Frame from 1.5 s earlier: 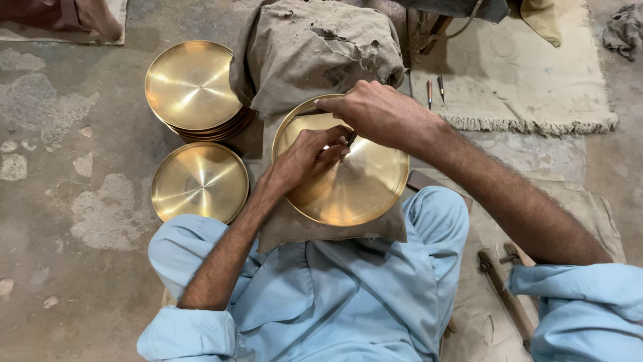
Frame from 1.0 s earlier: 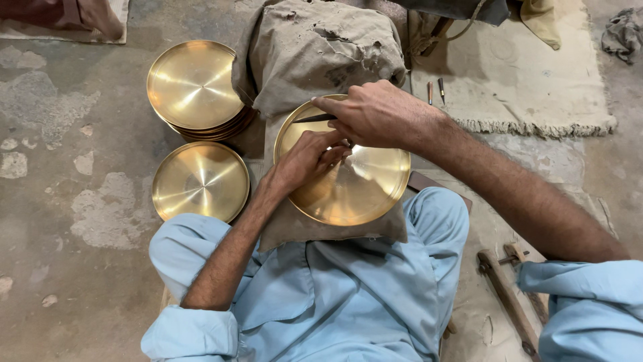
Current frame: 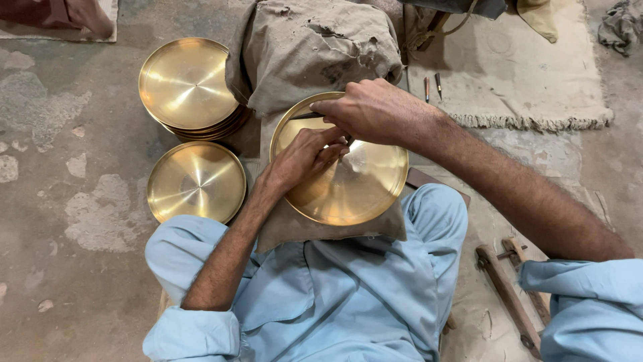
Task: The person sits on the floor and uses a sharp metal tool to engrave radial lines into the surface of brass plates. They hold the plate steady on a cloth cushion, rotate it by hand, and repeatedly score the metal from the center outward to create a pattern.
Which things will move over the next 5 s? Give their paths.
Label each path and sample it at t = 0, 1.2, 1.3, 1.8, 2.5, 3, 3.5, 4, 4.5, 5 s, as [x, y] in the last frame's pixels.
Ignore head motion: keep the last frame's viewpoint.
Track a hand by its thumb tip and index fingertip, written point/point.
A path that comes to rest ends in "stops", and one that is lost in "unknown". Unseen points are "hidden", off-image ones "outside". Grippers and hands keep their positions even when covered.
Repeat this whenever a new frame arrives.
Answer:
round brass plate: [339, 160] [339, 159] [339, 159] [339, 160] [339, 158] [339, 159] [339, 157] [341, 158] [348, 155] [351, 148]
dark metal divider compass: [320, 116] [345, 134] [348, 137] [320, 123] [341, 147] [318, 131] [342, 146] [340, 143] [350, 142] [354, 139]
left hand: [346, 149]/[347, 138] [313, 147]/[320, 134] [277, 140]/[274, 133] [271, 137]/[274, 131] [274, 139]/[278, 129] [269, 138]/[275, 127] [272, 137]/[275, 126] [274, 134]/[269, 142] [275, 135]/[275, 136] [295, 170]/[284, 175]
right hand: [333, 129]/[326, 112] [351, 147]/[311, 101] [356, 152]/[313, 99] [337, 152]/[283, 125] [346, 148]/[370, 116] [318, 126]/[279, 136] [351, 152]/[371, 114] [349, 149]/[311, 107] [349, 148]/[308, 108] [360, 143]/[362, 101]

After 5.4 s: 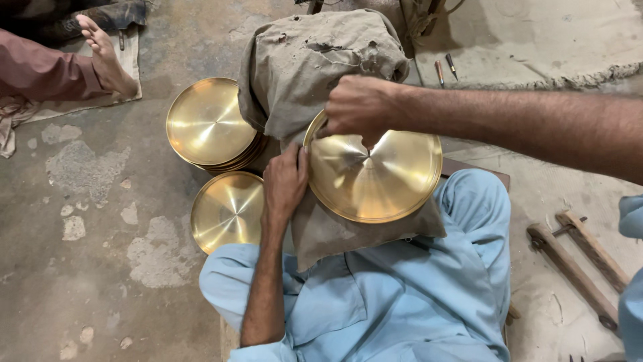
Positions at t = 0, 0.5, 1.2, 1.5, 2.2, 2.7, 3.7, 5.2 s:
dark metal divider compass: [352, 136] [372, 143] [373, 144] [326, 134] [351, 140] [369, 145] [350, 137] [373, 144]
left hand: [305, 146]/[300, 153] [309, 162]/[301, 166] [317, 178]/[310, 182] [319, 183]/[306, 159] [319, 182]/[306, 156] [319, 185]/[306, 156] [305, 153]/[302, 138] [323, 178]/[308, 184]
right hand: [359, 151]/[318, 132] [377, 146]/[327, 122] [377, 141]/[373, 107] [351, 133]/[311, 151] [349, 139]/[347, 136] [359, 142]/[325, 125] [343, 132]/[312, 133] [382, 147]/[395, 106]

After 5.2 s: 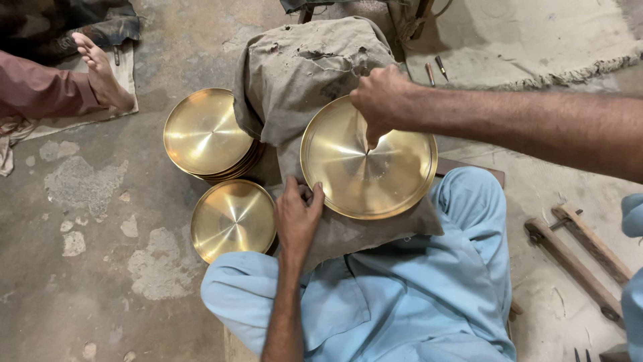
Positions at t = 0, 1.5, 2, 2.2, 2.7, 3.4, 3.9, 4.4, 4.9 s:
dark metal divider compass: [368, 147] [369, 148] [367, 141] [354, 143] [318, 151] [370, 148] stops
left hand: [320, 182]/[305, 189] [314, 174]/[300, 155] [313, 175]/[300, 155] [314, 176]/[301, 156] [314, 178]/[300, 154] [315, 176]/[303, 158] [303, 143]/[302, 143] [308, 173]/[306, 176] [304, 137]/[301, 139]
right hand: [377, 150]/[387, 109] [373, 153]/[401, 118] [368, 145]/[385, 107] [336, 119]/[343, 119] [337, 144]/[341, 127] [374, 154]/[402, 122] [373, 155]/[312, 126] [376, 150]/[350, 107] [370, 148]/[332, 124]

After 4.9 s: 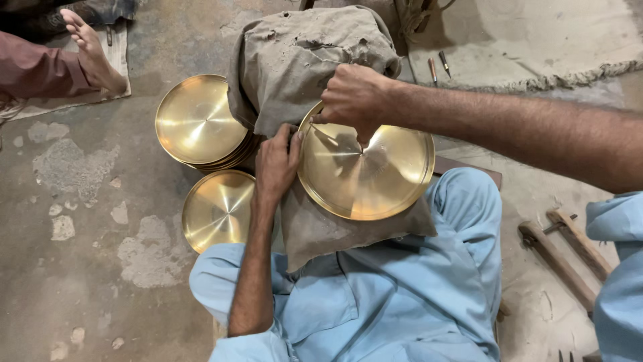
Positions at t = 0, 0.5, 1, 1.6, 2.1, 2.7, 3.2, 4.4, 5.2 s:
round brass plate: [365, 156] [365, 153] [365, 152] [366, 153] [364, 151] [363, 152] [363, 152] [185, 138] [197, 122]
dark metal divider compass: [362, 145] [363, 143] [363, 141] [315, 134] [366, 142] [364, 135] [371, 145] [480, 211] [476, 204]
left hand: [298, 131]/[295, 133] [299, 155]/[292, 158] [312, 178]/[305, 187] [303, 161]/[296, 141] [303, 166]/[296, 147] [304, 169]/[295, 150] [303, 163]/[296, 149] [152, 158]/[147, 163] [189, 215]/[178, 211]
right hand: [365, 145]/[328, 118] [369, 141]/[323, 112] [371, 142]/[346, 102] [351, 126]/[335, 127] [372, 148]/[393, 103] [369, 145]/[379, 105] [375, 158]/[325, 111] [484, 195]/[491, 167] [484, 192]/[489, 166]

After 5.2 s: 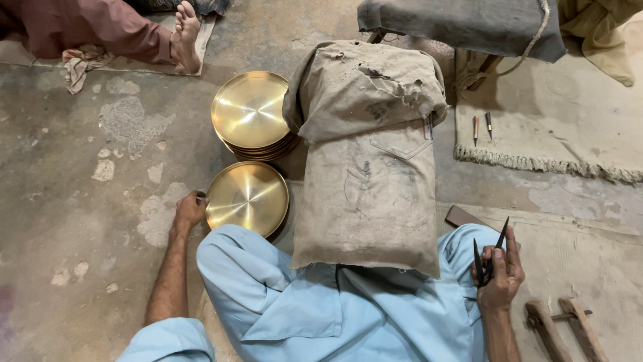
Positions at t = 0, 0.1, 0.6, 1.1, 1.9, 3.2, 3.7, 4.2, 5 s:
round brass plate: [246, 200] [246, 200] [246, 202] [148, 155] [370, 191] [369, 191] stops
dark metal divider compass: [486, 259] [486, 260] [492, 264] [524, 261] [462, 184] [363, 151] [359, 150] [357, 152] [355, 155]
left hand: [218, 188]/[209, 182] [220, 192]/[207, 188] [204, 178]/[195, 181] [66, 159]/[65, 157] [315, 165]/[307, 162] [372, 184]/[380, 167] stops
right hand: [496, 249]/[508, 226] [496, 250]/[508, 227] [503, 254]/[516, 230] [529, 243]/[513, 230] [459, 179]/[446, 150] [370, 147]/[344, 134] [367, 154]/[349, 135] [365, 155]/[341, 137] [365, 163]/[340, 140]

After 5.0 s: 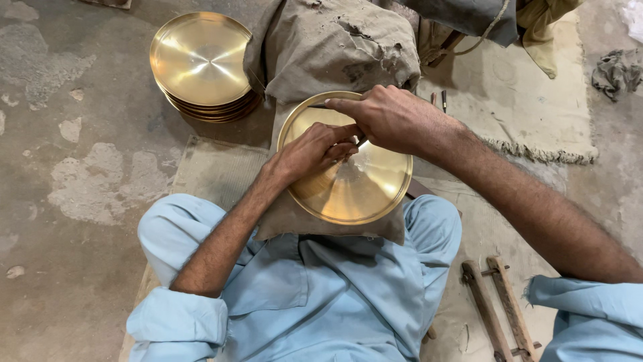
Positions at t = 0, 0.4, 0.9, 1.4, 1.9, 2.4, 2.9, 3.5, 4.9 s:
dark metal divider compass: [342, 116] [335, 120] [357, 133] [327, 121] [351, 143] [340, 121] [353, 142] [352, 150] [354, 143]
left hand: [354, 150]/[362, 134] [352, 152]/[358, 138] [302, 132]/[301, 122] [282, 126]/[288, 116] [283, 128]/[287, 117] [281, 128]/[288, 119] [289, 134]/[290, 115] [291, 141]/[291, 123] [296, 98]/[295, 97]
right hand: [353, 126]/[326, 98] [360, 134]/[318, 105] [358, 155]/[332, 92] [344, 141]/[295, 121] [355, 154]/[366, 105] [349, 147]/[300, 115] [358, 155]/[341, 97] [359, 156]/[386, 128] [359, 151]/[355, 105]

